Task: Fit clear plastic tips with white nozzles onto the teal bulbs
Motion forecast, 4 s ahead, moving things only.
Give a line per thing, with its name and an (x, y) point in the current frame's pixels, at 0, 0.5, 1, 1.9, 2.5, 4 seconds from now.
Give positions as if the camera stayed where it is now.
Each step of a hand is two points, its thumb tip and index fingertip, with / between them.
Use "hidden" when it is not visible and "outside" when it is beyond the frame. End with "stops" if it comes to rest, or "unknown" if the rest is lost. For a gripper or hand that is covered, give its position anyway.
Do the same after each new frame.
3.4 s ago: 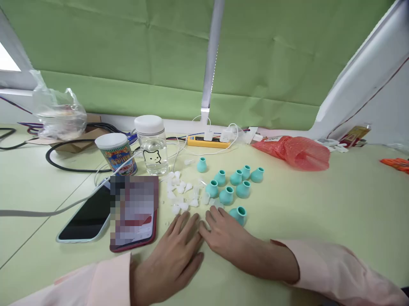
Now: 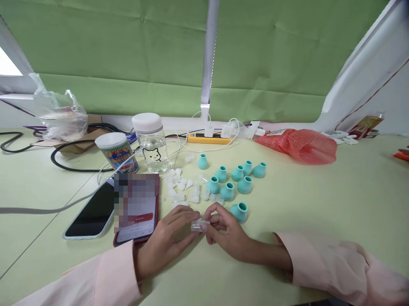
teal bulb: (239, 212) (239, 212) (239, 212) (239, 212) (225, 218) (217, 226)
clear plastic tip: (199, 226) (200, 227) (201, 229) (192, 214) (197, 220) (202, 229)
left hand: (198, 233)/(206, 221) (197, 234)/(205, 222) (198, 235)/(205, 223) (191, 220)/(192, 206) (195, 229)/(196, 214) (186, 244)/(203, 230)
right hand: (201, 225)/(207, 223) (201, 228)/(205, 222) (203, 232)/(206, 222) (235, 215)/(240, 193) (221, 223)/(216, 208) (214, 240)/(217, 234)

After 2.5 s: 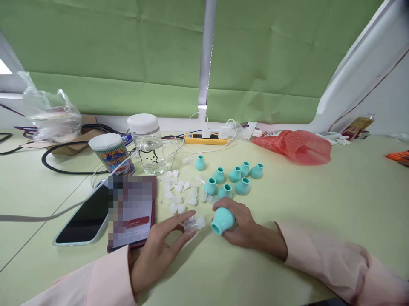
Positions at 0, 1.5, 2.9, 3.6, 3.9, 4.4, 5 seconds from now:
teal bulb: (223, 220) (215, 229) (220, 222) (220, 220) (221, 223) (219, 223) (220, 232)
clear plastic tip: (194, 224) (200, 233) (205, 220) (200, 219) (200, 221) (200, 225) (200, 231)
white nozzle: hidden hidden (177, 208) (187, 220) (187, 221) (190, 226) (187, 228)
left hand: (193, 233)/(194, 216) (183, 249)/(201, 234) (170, 216)/(184, 212) (188, 225)/(191, 215) (191, 227)/(194, 218) (192, 231)/(196, 231) (189, 231)/(193, 215)
right hand: (219, 225)/(213, 211) (212, 243)/(215, 237) (203, 232)/(214, 226) (209, 225)/(208, 213) (210, 228)/(209, 215) (207, 236)/(206, 226) (207, 247)/(203, 236)

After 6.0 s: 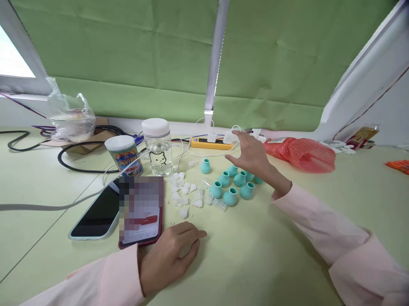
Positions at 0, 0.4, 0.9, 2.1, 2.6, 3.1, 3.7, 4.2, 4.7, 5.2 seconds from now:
teal bulb: (230, 197) (230, 197) (230, 197) (230, 197) (230, 197) (230, 197) (230, 197) (231, 194) (223, 210) (214, 229)
white nozzle: (238, 148) (238, 157) stops
clear plastic tip: (199, 196) (197, 197) (195, 199) (199, 217) (199, 223) (201, 228) (203, 238) (198, 228) (195, 224) (193, 228)
left hand: (198, 241)/(210, 240) (192, 234)/(199, 224) (190, 225)/(195, 228) (194, 222)/(192, 217) (197, 223)/(196, 223) (199, 226)/(196, 231) (203, 238)/(205, 225) (198, 227)/(203, 226) (199, 228)/(199, 218) (195, 232)/(197, 223)
right hand: (227, 155)/(232, 135) (198, 206)/(197, 207) (203, 196)/(198, 195) (202, 221)/(202, 207) (200, 228)/(200, 213) (203, 241)/(208, 221) (202, 249)/(209, 237) (225, 196)/(235, 192) (226, 219)/(223, 207) (211, 228)/(212, 226)

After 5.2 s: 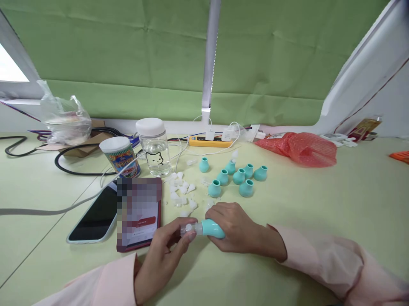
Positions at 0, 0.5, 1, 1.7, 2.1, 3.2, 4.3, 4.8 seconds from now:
teal bulb: (213, 229) (212, 234) (215, 240) (213, 287) (187, 278) (232, 236) (228, 234) (227, 237)
clear plastic tip: (192, 229) (192, 234) (195, 244) (202, 287) (181, 268) (235, 246) (210, 229) (210, 231)
white nozzle: (185, 214) (185, 214) (185, 214) hidden hidden (183, 215) (198, 223) (199, 226)
left hand: (193, 232)/(196, 223) (199, 237)/(201, 235) (200, 252)/(207, 233) (190, 217)/(197, 218) (224, 189)/(230, 187) (191, 211)/(190, 213) (196, 228)/(200, 219) (201, 226)/(199, 228)
right hand: (210, 228)/(211, 226) (208, 240)/(209, 238) (203, 268)/(190, 255) outside/(186, 286) (154, 302)/(154, 284) (225, 244)/(223, 240) (214, 238)/(211, 227) (213, 238)/(210, 227)

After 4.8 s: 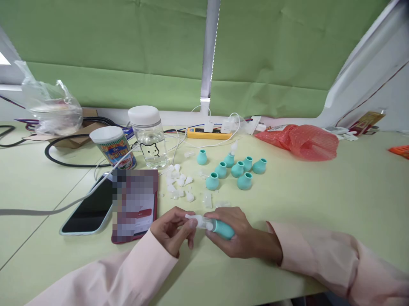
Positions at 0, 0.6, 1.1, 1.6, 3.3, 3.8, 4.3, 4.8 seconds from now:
teal bulb: (223, 229) (227, 223) (227, 222) (254, 136) (247, 154) stops
clear plastic tip: (206, 224) (212, 223) (212, 225) (266, 125) (252, 146) stops
white nozzle: (195, 219) (202, 223) (202, 227) (276, 116) (255, 141) stops
left hand: (197, 219)/(195, 220) (206, 226)/(200, 230) (206, 230)/(202, 234) (205, 237)/(213, 237) (225, 243)/(229, 251) (235, 263)/(228, 276) (213, 226)/(212, 247) (199, 216)/(201, 211)
right hand: (209, 231)/(206, 220) (216, 232)/(213, 231) (217, 240)/(214, 237) (261, 129)/(261, 127) (154, 220)/(163, 225) unknown

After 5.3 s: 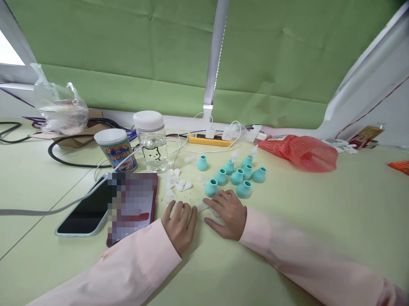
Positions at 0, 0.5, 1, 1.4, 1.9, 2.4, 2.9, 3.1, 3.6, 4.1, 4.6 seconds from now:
clear plastic tip: (203, 207) (208, 212) (210, 212) (203, 215) (209, 236) (206, 226) (201, 226) (199, 223) (201, 226) stops
left hand: (190, 213)/(196, 209) (192, 220)/(199, 217) (191, 219)/(195, 220) (201, 225)/(202, 205) (202, 239)/(208, 238) (198, 232)/(201, 224) (198, 231)/(200, 224) (199, 228)/(202, 219) stops
right hand: (206, 218)/(204, 202) (208, 216)/(208, 211) (210, 217)/(205, 208) (209, 218)/(206, 216) (221, 199)/(220, 201) (216, 200)/(216, 202) (209, 226)/(206, 225) (209, 223)/(202, 218) (207, 230)/(204, 220) (206, 229)/(205, 219) (207, 229)/(203, 217)

